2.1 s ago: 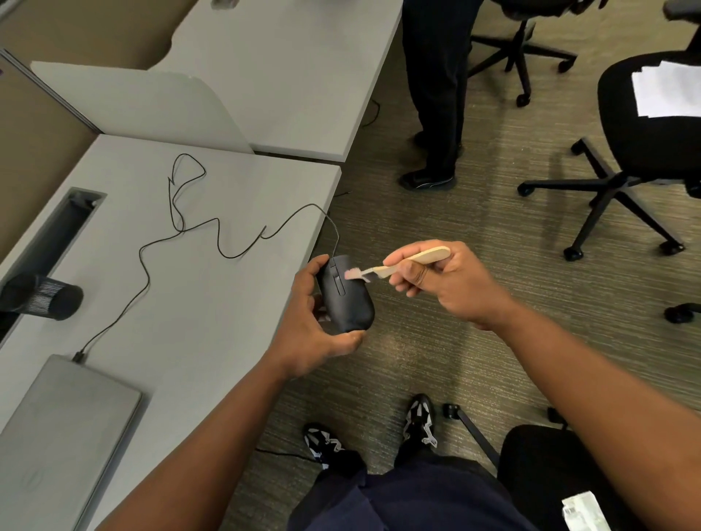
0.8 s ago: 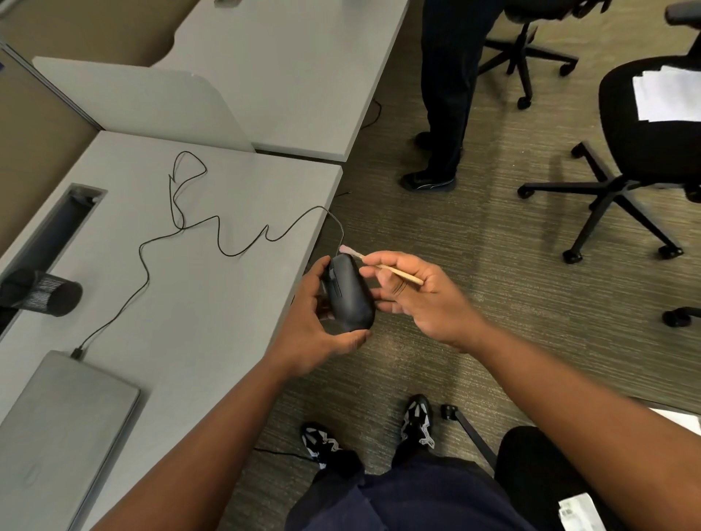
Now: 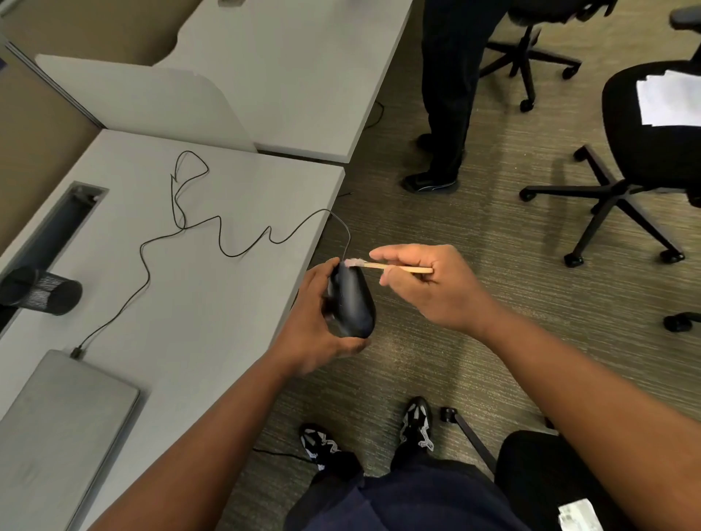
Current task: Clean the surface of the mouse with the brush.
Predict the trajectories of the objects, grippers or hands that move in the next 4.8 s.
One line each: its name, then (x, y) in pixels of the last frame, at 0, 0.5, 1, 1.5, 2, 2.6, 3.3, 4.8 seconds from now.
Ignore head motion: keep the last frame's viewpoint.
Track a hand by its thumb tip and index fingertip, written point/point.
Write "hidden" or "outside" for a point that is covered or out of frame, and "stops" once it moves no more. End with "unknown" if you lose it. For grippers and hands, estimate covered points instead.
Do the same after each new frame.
small wooden-handled brush: (388, 267) (397, 260) (399, 252) (396, 261) (397, 268) (403, 283) (388, 260) (402, 298)
right hand: (387, 270)/(369, 261) (394, 271)/(382, 262) (399, 265)/(383, 251) (395, 272)/(382, 264) (398, 275)/(382, 269) (408, 285)/(389, 284) (389, 274)/(375, 261) (405, 307)/(395, 302)

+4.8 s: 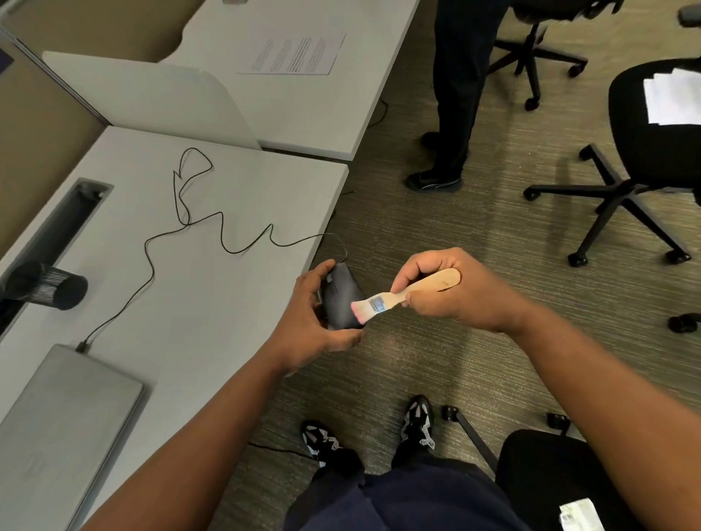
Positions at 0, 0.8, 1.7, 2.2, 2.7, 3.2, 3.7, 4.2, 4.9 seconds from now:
small wooden-handled brush: (405, 294) (380, 279) (387, 267) (385, 271) (370, 261) (398, 270) (389, 294) (384, 290) (394, 287)
left hand: (366, 343)/(337, 263) (379, 335)/(334, 237) (369, 330)/(309, 231) (371, 330)/(324, 247) (370, 337)/(338, 247) (367, 333)/(329, 242) (360, 336)/(335, 252) (361, 332)/(335, 248) (356, 331)/(330, 246)
right hand: (408, 304)/(398, 299) (378, 268)/(372, 277) (382, 270)/(373, 267) (379, 273)/(371, 267) (363, 266)/(354, 268) (396, 279)/(380, 281) (392, 304)/(371, 302) (388, 286)/(368, 294) (392, 272)/(374, 282)

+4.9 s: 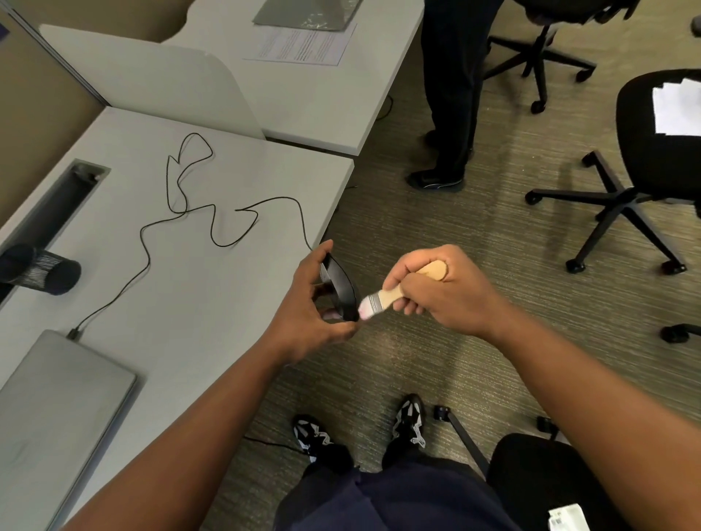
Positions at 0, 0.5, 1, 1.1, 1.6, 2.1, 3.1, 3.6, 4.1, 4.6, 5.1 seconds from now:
small wooden-handled brush: (402, 289) (389, 299) (388, 286) (386, 295) (401, 304) (392, 309) (394, 302) (390, 271) (391, 280) (393, 292) (394, 301)
left hand: (358, 331)/(336, 243) (359, 334)/(337, 246) (359, 330)/(344, 251) (358, 332)/(343, 253) (359, 329)/(332, 246) (327, 275)/(326, 249) (335, 277)/(330, 252) (371, 327)/(348, 246) (370, 331)/(342, 240) stops
right hand: (401, 274)/(381, 283) (390, 289)/(376, 304) (390, 282)/(366, 284) (390, 291)/(368, 295) (405, 300)/(387, 306) (396, 312)/(377, 311) (398, 305)/(378, 309) (391, 271)/(379, 275) (391, 278)/(380, 288) (393, 297)/(386, 307) (393, 297)/(383, 307)

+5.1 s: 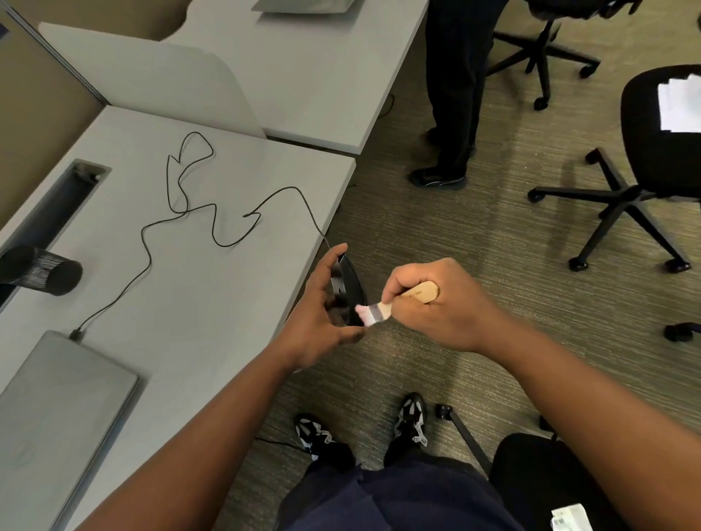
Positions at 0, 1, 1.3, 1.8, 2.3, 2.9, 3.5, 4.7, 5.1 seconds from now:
black wired computer mouse: (348, 290) (349, 284) (348, 290) (347, 292) (347, 288) (348, 292) (353, 298) (356, 306) (357, 311)
small wooden-handled brush: (396, 303) (397, 258) (395, 282) (398, 276) (409, 252) (406, 255) (408, 262) (416, 260) (424, 260)
left hand: (369, 336)/(352, 245) (369, 315)/(348, 245) (361, 317)/(346, 245) (354, 314)/(347, 251) (356, 319)/(328, 241) (354, 327)/(355, 263) (351, 330)/(359, 266) (347, 340)/(360, 273) (348, 342)/(362, 283)
right hand: (396, 300)/(386, 310) (393, 266)/(382, 258) (393, 289)/(382, 286) (395, 275)/(385, 277) (404, 263)/(400, 250) (404, 260)/(400, 256) (409, 265)/(405, 262) (414, 266)/(406, 260) (420, 265)/(411, 261)

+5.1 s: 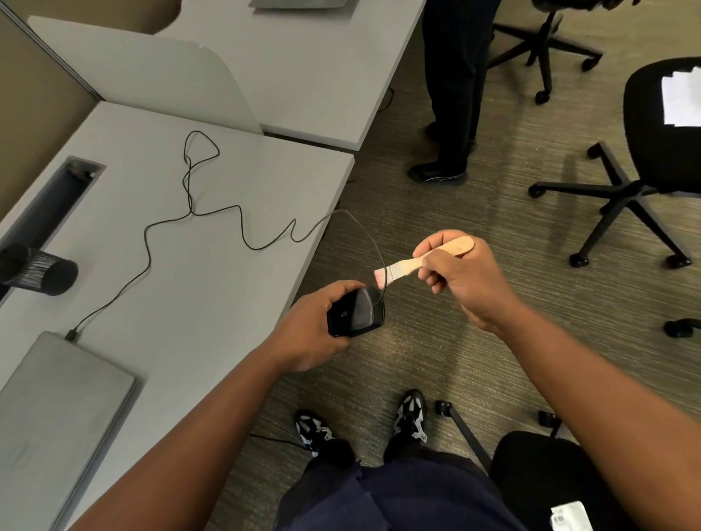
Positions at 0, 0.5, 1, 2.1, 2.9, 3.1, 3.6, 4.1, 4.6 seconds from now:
black wired computer mouse: (356, 312) (354, 306) (351, 303) (351, 297) (351, 305) (355, 306) (352, 305) (356, 306) (338, 282)
small wooden-handled brush: (424, 261) (425, 271) (419, 275) (395, 268) (378, 278) (392, 271) (374, 292) (381, 280) (403, 267)
left hand: (348, 343)/(361, 283) (350, 338)/(357, 276) (352, 337)/(355, 275) (360, 325)/(318, 234) (356, 325)/(302, 238) (360, 330)/(303, 241) (357, 329)/(299, 239) (358, 331)/(305, 235) (352, 296)/(331, 268)
right hand: (421, 265)/(411, 261) (425, 268)/(417, 268) (422, 274)/(413, 277) (398, 275)/(390, 270) (377, 274)/(372, 274) (391, 265)/(385, 268) (373, 286)/(371, 287) (379, 276)/(376, 281) (398, 266)/(395, 264)

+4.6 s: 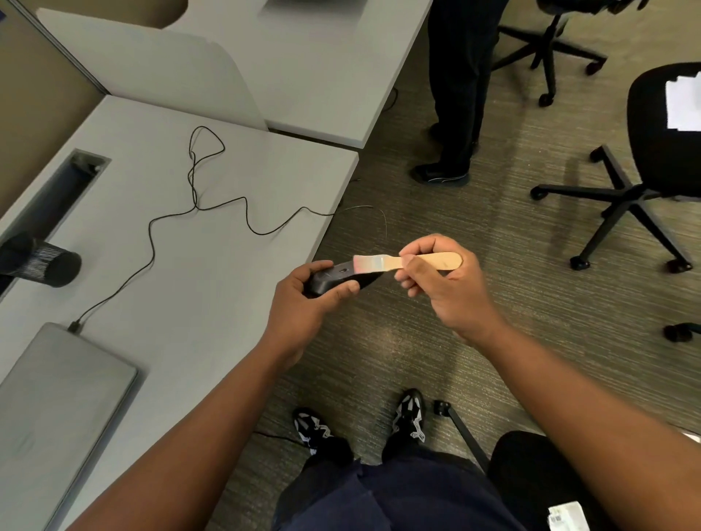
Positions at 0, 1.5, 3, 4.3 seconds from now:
black wired computer mouse: (342, 277) (346, 270) (356, 286) (351, 277)
small wooden-handled brush: (406, 263) (411, 263) (425, 246) (414, 233)
left hand: (356, 290)/(335, 263) (323, 267)/(353, 274) (344, 283)/(353, 258) (335, 273)/(355, 249)
right hand: (402, 262)/(399, 260) (409, 263)/(401, 265) (422, 236)/(421, 237) (409, 234)/(403, 233)

